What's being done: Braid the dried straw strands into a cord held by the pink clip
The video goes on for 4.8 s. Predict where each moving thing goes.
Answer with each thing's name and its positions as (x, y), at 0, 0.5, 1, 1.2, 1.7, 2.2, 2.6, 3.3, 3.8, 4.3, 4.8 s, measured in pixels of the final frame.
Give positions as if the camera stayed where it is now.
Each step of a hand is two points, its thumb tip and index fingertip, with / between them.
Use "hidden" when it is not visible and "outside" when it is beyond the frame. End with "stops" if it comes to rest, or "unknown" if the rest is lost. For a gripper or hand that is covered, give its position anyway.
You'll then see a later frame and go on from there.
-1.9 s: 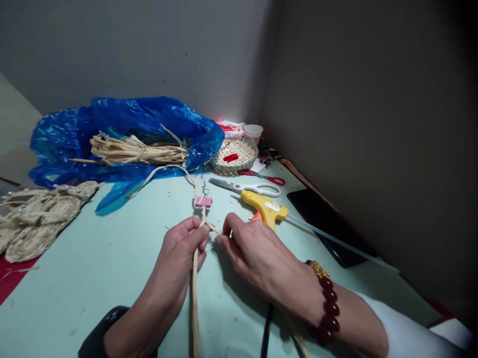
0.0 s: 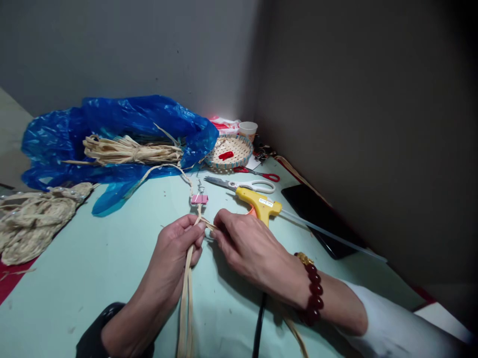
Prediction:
dried straw braid strands: (199, 221) (197, 223) (200, 225) (203, 225) (200, 227) (202, 229) (200, 227) (200, 228) (196, 233) (201, 232) (204, 232)
left hand: (211, 222)/(204, 232) (208, 223)/(198, 237) (211, 221)/(202, 237) (211, 222)/(206, 238) (212, 225)/(203, 238) (210, 228)/(201, 240) (210, 224)/(202, 238) (199, 225)/(200, 237) (200, 234)/(197, 241) (199, 236)/(202, 239) (196, 261)/(214, 245)
right hand: (219, 229)/(222, 233) (221, 234)/(216, 238) (219, 234)/(221, 248) (221, 233)/(224, 248) (220, 232)/(221, 239) (216, 253)/(209, 252) (208, 237)/(211, 241) (210, 231)/(202, 228) (210, 234)/(198, 239) (210, 232)/(200, 236) (211, 235)/(209, 239)

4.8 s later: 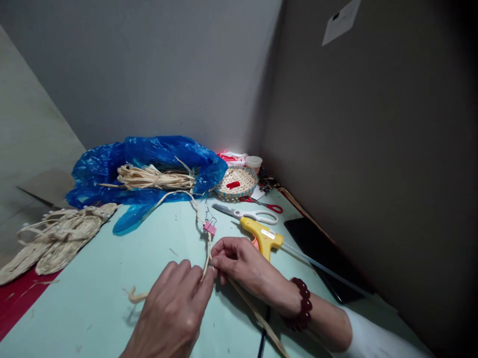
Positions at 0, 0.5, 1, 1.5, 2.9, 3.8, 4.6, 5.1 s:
left hand: (199, 287)/(217, 272) (209, 263)/(205, 261) (217, 246)/(208, 258) (219, 251)/(210, 261) (213, 252)/(212, 259) (219, 285)/(227, 291) (213, 260)/(211, 266) (212, 254)/(207, 270)
right hand: (214, 262)/(212, 266) (219, 264)/(215, 270) (221, 258)/(217, 260) (227, 258)/(229, 266) (212, 251)/(209, 261) (211, 256)/(206, 268) (213, 255)/(210, 267) (222, 260)/(223, 272)

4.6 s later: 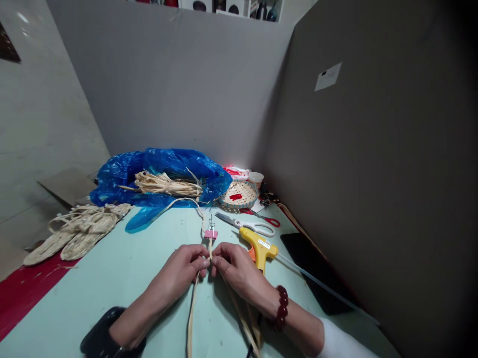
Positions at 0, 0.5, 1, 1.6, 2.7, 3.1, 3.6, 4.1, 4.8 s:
dried straw braid strands: (210, 259) (212, 260) (211, 263) (205, 257) (211, 256) (213, 262) (210, 262) (212, 269) (207, 264)
left hand: (214, 261)/(212, 266) (213, 256)/(208, 269) (213, 256)/(208, 270) (210, 256)/(205, 268) (211, 265)/(206, 282) (220, 260)/(213, 268) (216, 256)/(209, 271) (217, 261)/(211, 273) (216, 263)/(206, 274)
right hand: (214, 258)/(211, 267) (221, 262)/(221, 273) (218, 293)/(207, 290) (204, 261)/(211, 272) (211, 258)/(214, 275) (215, 260)/(217, 254) (214, 262)/(214, 262) (230, 270)/(228, 279) (211, 269)/(212, 267)

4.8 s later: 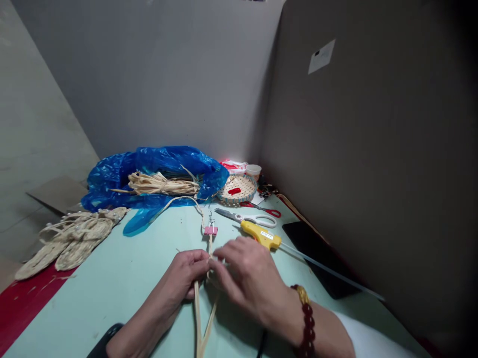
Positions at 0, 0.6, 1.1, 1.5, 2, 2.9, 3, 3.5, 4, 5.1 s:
left hand: (218, 258)/(210, 270) (211, 264)/(208, 276) (211, 264)/(206, 275) (210, 262)/(208, 284) (222, 289)/(226, 304) (217, 258)/(210, 270) (215, 261)/(207, 275) (214, 261)/(205, 278) (218, 258)/(210, 273) (215, 281)/(219, 299)
right hand: (214, 265)/(215, 263) (217, 261)/(217, 273) (216, 257)/(215, 270) (216, 260)/(213, 272) (212, 260)/(210, 269) (220, 263)/(218, 267) (222, 265)/(222, 271) (222, 281)/(217, 286) (213, 257)/(211, 264) (217, 265)/(227, 280)

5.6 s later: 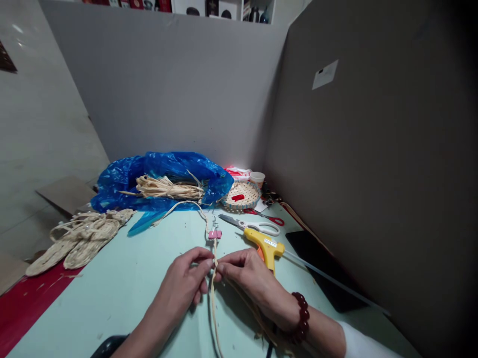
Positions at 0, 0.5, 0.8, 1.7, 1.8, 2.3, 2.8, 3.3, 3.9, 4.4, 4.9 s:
left hand: (217, 260)/(216, 271) (219, 270)/(213, 287) (218, 274)/(211, 289) (221, 270)/(214, 287) (219, 268)/(214, 287) (219, 272)/(218, 294) (220, 292)/(226, 309) (222, 265)/(218, 277) (218, 274)/(214, 287) (222, 270)/(210, 288) (227, 273)/(216, 287)
right hand: (218, 267)/(215, 285) (224, 273)/(221, 286) (226, 278)/(226, 287) (218, 272)/(217, 279) (218, 269)/(219, 279) (222, 271)/(217, 287) (217, 269)/(215, 281) (218, 267)/(216, 280) (228, 282)/(227, 293) (219, 304)/(215, 310) (221, 281)/(223, 285)

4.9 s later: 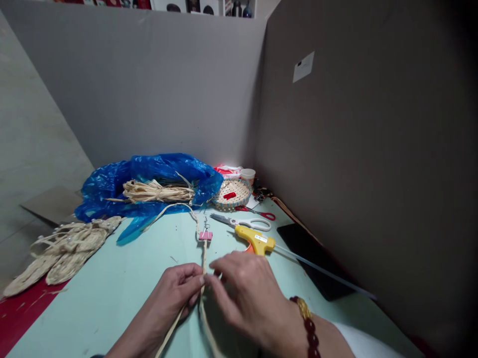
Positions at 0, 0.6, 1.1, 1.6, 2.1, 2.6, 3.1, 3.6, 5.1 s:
left hand: (215, 274)/(206, 289) (204, 280)/(200, 302) (215, 292)/(205, 318) (213, 299)/(217, 319) (208, 270)/(204, 270) (210, 281)/(205, 282) (211, 273)/(203, 289) (211, 278)/(198, 294) (207, 291)/(204, 311)
right hand: (209, 283)/(212, 286) (207, 276)/(211, 297) (215, 283)/(230, 291) (213, 282)/(226, 292) (212, 279)/(202, 299) (211, 285)/(204, 288) (211, 281)/(210, 285) (209, 312)/(208, 312) (207, 277)/(207, 290)

